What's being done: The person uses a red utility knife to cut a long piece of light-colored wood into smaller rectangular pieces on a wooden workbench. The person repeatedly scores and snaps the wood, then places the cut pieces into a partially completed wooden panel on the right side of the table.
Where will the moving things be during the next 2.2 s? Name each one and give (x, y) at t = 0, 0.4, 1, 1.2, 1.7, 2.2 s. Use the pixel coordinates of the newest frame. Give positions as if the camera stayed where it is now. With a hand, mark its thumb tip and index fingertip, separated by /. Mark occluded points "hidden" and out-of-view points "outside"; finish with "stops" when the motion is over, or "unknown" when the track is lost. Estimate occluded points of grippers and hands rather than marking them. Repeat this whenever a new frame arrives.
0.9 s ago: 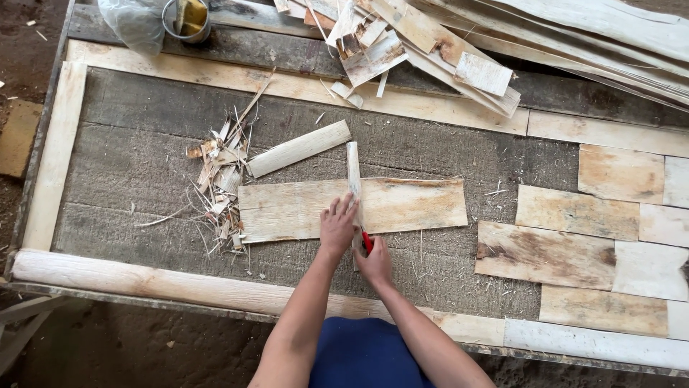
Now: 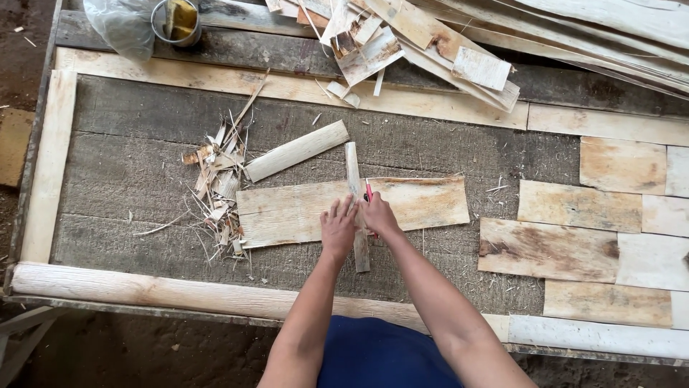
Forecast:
red utility knife: (369, 195) (374, 219) (372, 232) (382, 225) (407, 220) (416, 219)
narrow wooden straightedge strip: (356, 206) (356, 208) (365, 209) (349, 173) (298, 23) (298, 23)
left hand: (359, 232)/(359, 204) (351, 213)/(354, 202) (364, 217)/(358, 211) (347, 182)/(347, 180) (313, 111)/(306, 86) (293, 160)/(295, 139)
right hand: (359, 203)/(366, 207) (356, 239)/(369, 236) (353, 242)/(363, 237) (362, 227)/(370, 226) (390, 220)/(394, 221) (401, 220)/(404, 220)

